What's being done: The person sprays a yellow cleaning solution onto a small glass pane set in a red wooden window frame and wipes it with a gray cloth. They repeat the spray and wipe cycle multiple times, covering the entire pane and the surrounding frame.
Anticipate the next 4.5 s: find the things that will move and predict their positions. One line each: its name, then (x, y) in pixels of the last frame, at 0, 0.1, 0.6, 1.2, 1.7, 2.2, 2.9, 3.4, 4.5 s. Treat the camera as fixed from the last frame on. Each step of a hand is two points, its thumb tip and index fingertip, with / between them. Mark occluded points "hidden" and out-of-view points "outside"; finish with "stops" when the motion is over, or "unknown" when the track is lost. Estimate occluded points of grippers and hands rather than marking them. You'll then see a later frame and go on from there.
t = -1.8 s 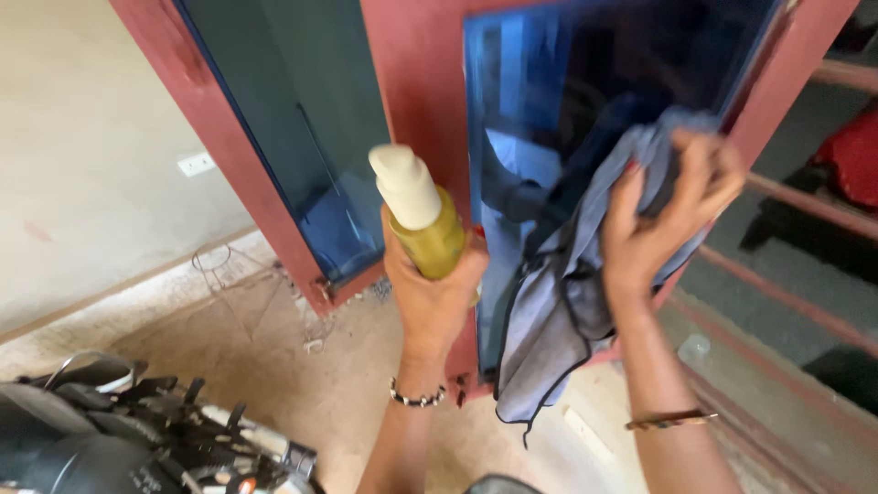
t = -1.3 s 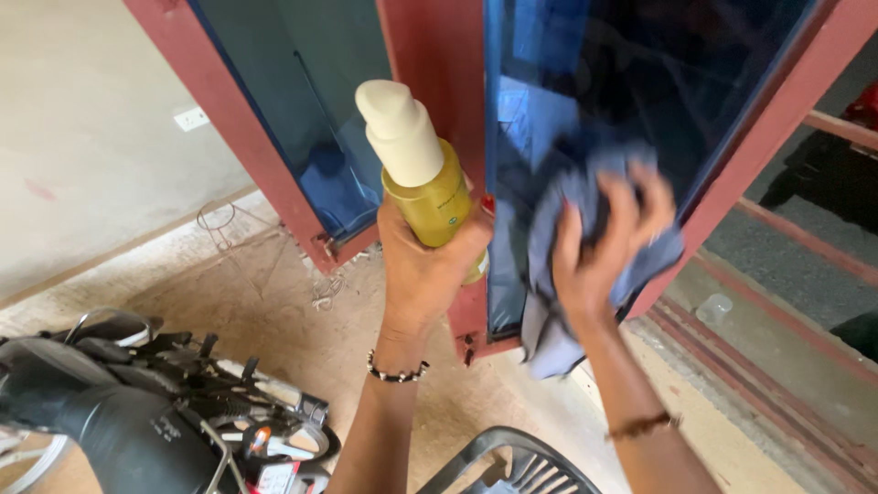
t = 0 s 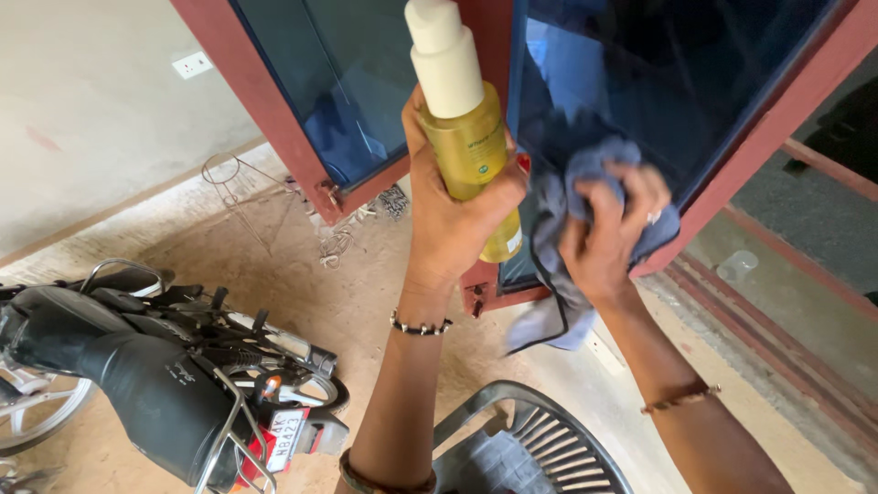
yellow spray bottle with white cap: (466, 140) (466, 144) (467, 144) (469, 155) (474, 141) (469, 147) (476, 155) (472, 161) outside
gray cloth: (583, 226) (573, 231) (588, 272) (725, 86) (618, 239) (572, 223) (603, 250) (585, 215) (511, 476)
red-framed window shutter with glass pane: (631, 103) (632, 86) (637, 58) (643, 21) (673, 15) (677, 24) outside outside (861, 114)
left hand: (515, 170)/(452, 83) (517, 166)/(453, 83) (526, 166)/(471, 100) (521, 172)/(463, 100) (532, 168)/(509, 132) (527, 169)/(474, 114) (525, 175)/(465, 91) (524, 174)/(460, 95) outside
right hand: (574, 223)/(573, 199) (541, 217)/(544, 197) (615, 252)/(651, 235) outside (629, 215)/(678, 200) (536, 224)/(569, 197) (602, 219)/(649, 194) (560, 200)/(594, 160) (539, 428)/(532, 316)

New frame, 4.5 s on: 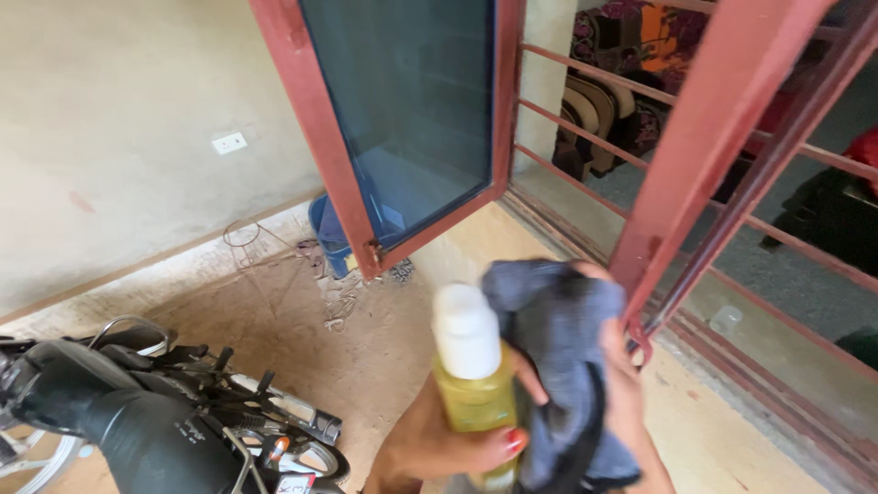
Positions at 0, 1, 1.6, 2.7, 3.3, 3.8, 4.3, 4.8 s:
yellow spray bottle with white cap: (476, 390) (708, 318) (696, 334) outside outside outside outside outside
gray cloth: (556, 364) (528, 244) (665, 202) (817, 238) (872, 219) outside outside outside
red-framed window shutter with glass pane: (707, 158) (770, 201) (771, 196) outside outside outside outside outside
left hand: (501, 444)/(514, 389) (528, 221)/(496, 179) (684, 198)/(658, 169) (829, 164)/(813, 138) outside outside outside outside
right hand: (573, 326)/(565, 271) (683, 304)/(714, 265) (656, 313)/(707, 295) outside outside outside outside outside

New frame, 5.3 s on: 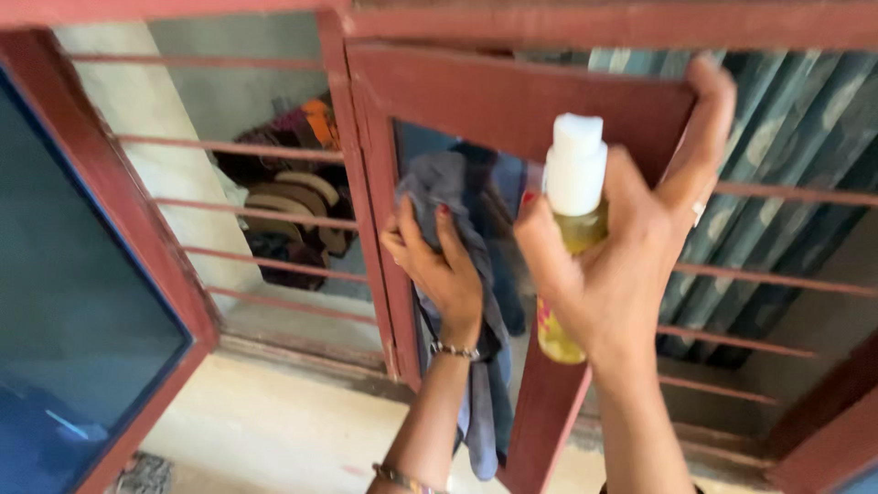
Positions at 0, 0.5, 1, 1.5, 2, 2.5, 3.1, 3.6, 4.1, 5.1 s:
yellow spray bottle with white cap: (573, 233) (619, 227) (617, 232) (613, 227) (595, 253) (581, 272) (488, 338) (387, 315) (340, 307) (383, 326)
gray cloth: (460, 274) (439, 250) (494, 265) (414, 235) (444, 266) (430, 304) (432, 428) (422, 431) (482, 424) (455, 435)
red-framed window shutter with glass pane: (494, 268) (491, 270) (499, 274) (486, 273) (480, 272) (480, 265) (449, 261) stops
left hand: (446, 210)/(410, 192) (421, 179)/(386, 162) (521, 229)/(501, 188) (422, 162)/(390, 146) (462, 225)/(423, 197) (439, 273)/(410, 256) (399, 360)/(413, 365) (413, 334)/(387, 309) (378, 294)/(332, 279) (356, 240)/(404, 278)
right hand: (532, 199)/(567, 186) (582, 199)/(613, 199) (603, 205)/(615, 208) (595, 194)/(613, 199) (606, 206)/(603, 206) (571, 238)/(583, 222) (445, 321)/(472, 281) (456, 329)/(410, 273) (513, 362)/(524, 343) (452, 372)/(456, 360)

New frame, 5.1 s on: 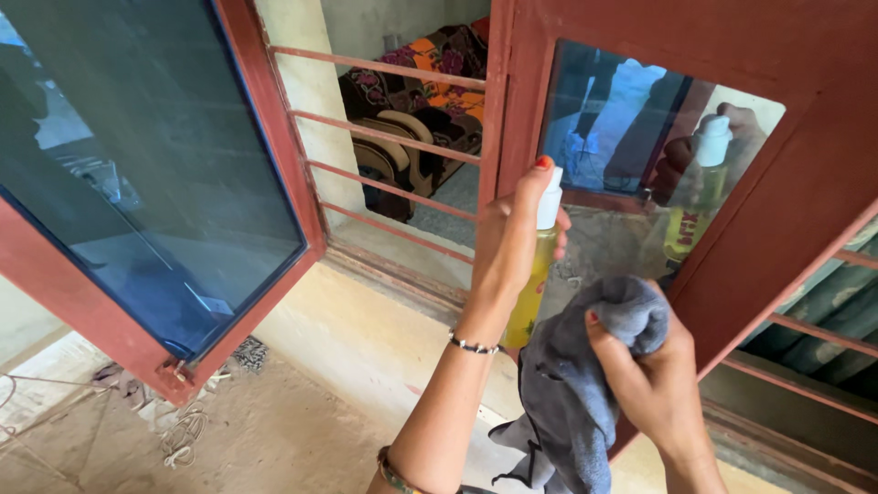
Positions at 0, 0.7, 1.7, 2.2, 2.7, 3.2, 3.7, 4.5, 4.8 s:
yellow spray bottle with white cap: (538, 258) (541, 257) (519, 300) (550, 228) (500, 163) (484, 221) (474, 250) (562, 170) (519, 227)
gray cloth: (583, 377) (572, 346) (558, 376) (592, 374) stops
red-framed window shutter with glass pane: (631, 206) (631, 206) (664, 211) (661, 210) (658, 207) (652, 210) stops
left hand: (539, 166)/(566, 217) (540, 165)/(554, 221) (509, 224)/(527, 264) (543, 161)/(553, 182) (520, 131)/(506, 150) (501, 198)/(478, 208) (492, 226)/(471, 238) (572, 128)/(568, 145) (516, 194)/(515, 201)
right hand: (593, 319)/(598, 310) (584, 291)/(596, 269) (564, 344)/(582, 317) (611, 342)/(622, 306) (612, 341)/(620, 313) (616, 342)/(625, 316) (616, 342)/(620, 323) (622, 343)/(627, 325) (621, 345)/(627, 327)

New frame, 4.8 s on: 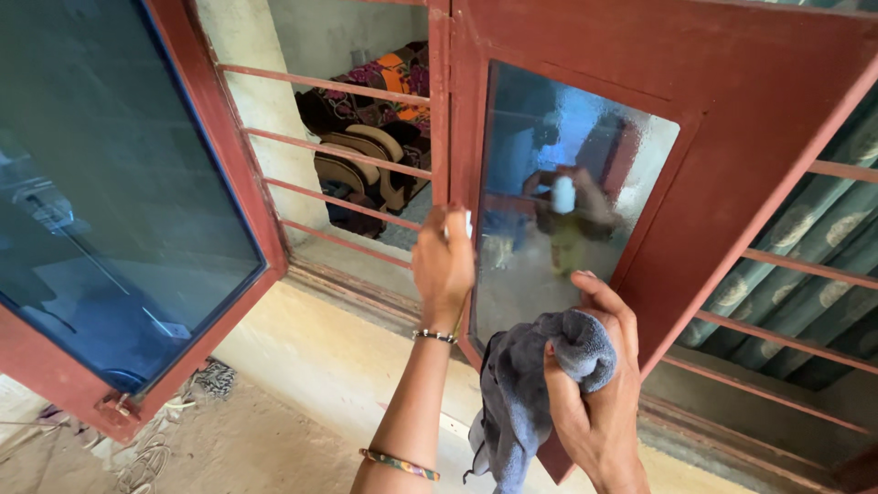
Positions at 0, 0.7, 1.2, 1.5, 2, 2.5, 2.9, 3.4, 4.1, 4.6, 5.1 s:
yellow spray bottle with white cap: (464, 240) (461, 394) (462, 347) (474, 341) (666, 346) (631, 306) (632, 303) (640, 290) (637, 275) (652, 293) (647, 296)
gray cloth: (530, 384) (507, 324) (433, 275) (438, 263) (445, 307) (480, 269) (534, 203) (492, 202) (539, 209) (520, 213) (521, 239)
red-framed window shutter with glass pane: (562, 220) (548, 224) (548, 224) (548, 224) (548, 224) (550, 234) (567, 222) (566, 207) (563, 229) (554, 243) (558, 234)
left hand: (457, 209)/(460, 215) (489, 332)/(512, 347) (435, 274)/(481, 261) (435, 256)/(482, 246) (445, 244)/(435, 231) (481, 190)/(462, 194) (589, 188)/(534, 131) (531, 150)/(497, 114) (621, 201)/(587, 135) (562, 174)/(533, 118) (592, 188)/(566, 149)
right hand: (557, 351)/(561, 333) (501, 277)/(500, 267) (461, 373)/(471, 313) (464, 362)/(477, 295) (636, 348)/(686, 294) (611, 301)/(640, 249) (607, 301)/(643, 255) (617, 288)/(645, 247) (614, 273)/(645, 237) (631, 286)/(653, 252) (626, 293)/(650, 260)

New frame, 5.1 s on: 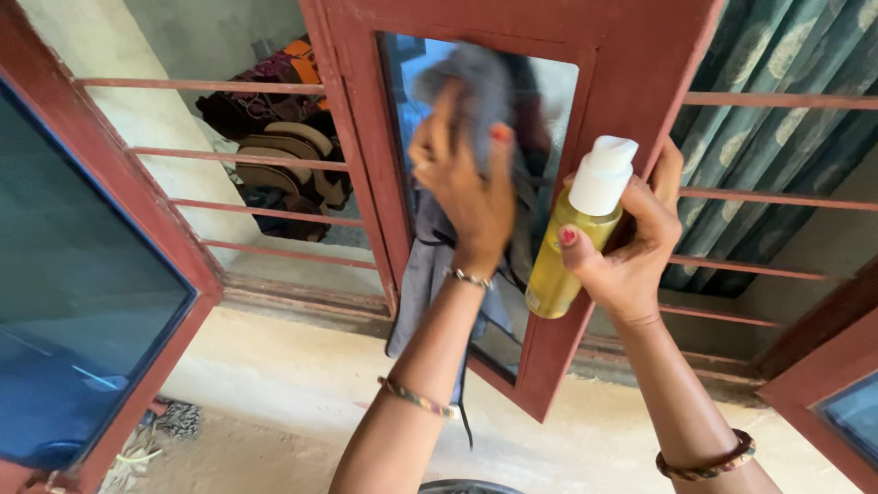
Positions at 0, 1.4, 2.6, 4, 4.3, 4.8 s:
yellow spray bottle with white cap: (579, 229) (582, 229) (569, 267) (561, 298) (553, 302) (553, 305)
gray cloth: (453, 199) (496, 163) (469, 261) (458, 302) (469, 255) (439, 247)
red-framed window shutter with glass pane: (483, 185) (488, 174) (490, 210) (507, 192) stops
left hand: (510, 132)/(478, 97) (528, 121)/(515, 79) (506, 209)/(475, 186) (447, 258)/(427, 252) (492, 208)/(466, 188) (436, 212)/(410, 199)
right hand: (558, 231)/(576, 193) (567, 230)/(581, 190) (551, 260)/(581, 225) (542, 294)/(565, 270) (535, 303)/(559, 277) (534, 305)/(559, 271)

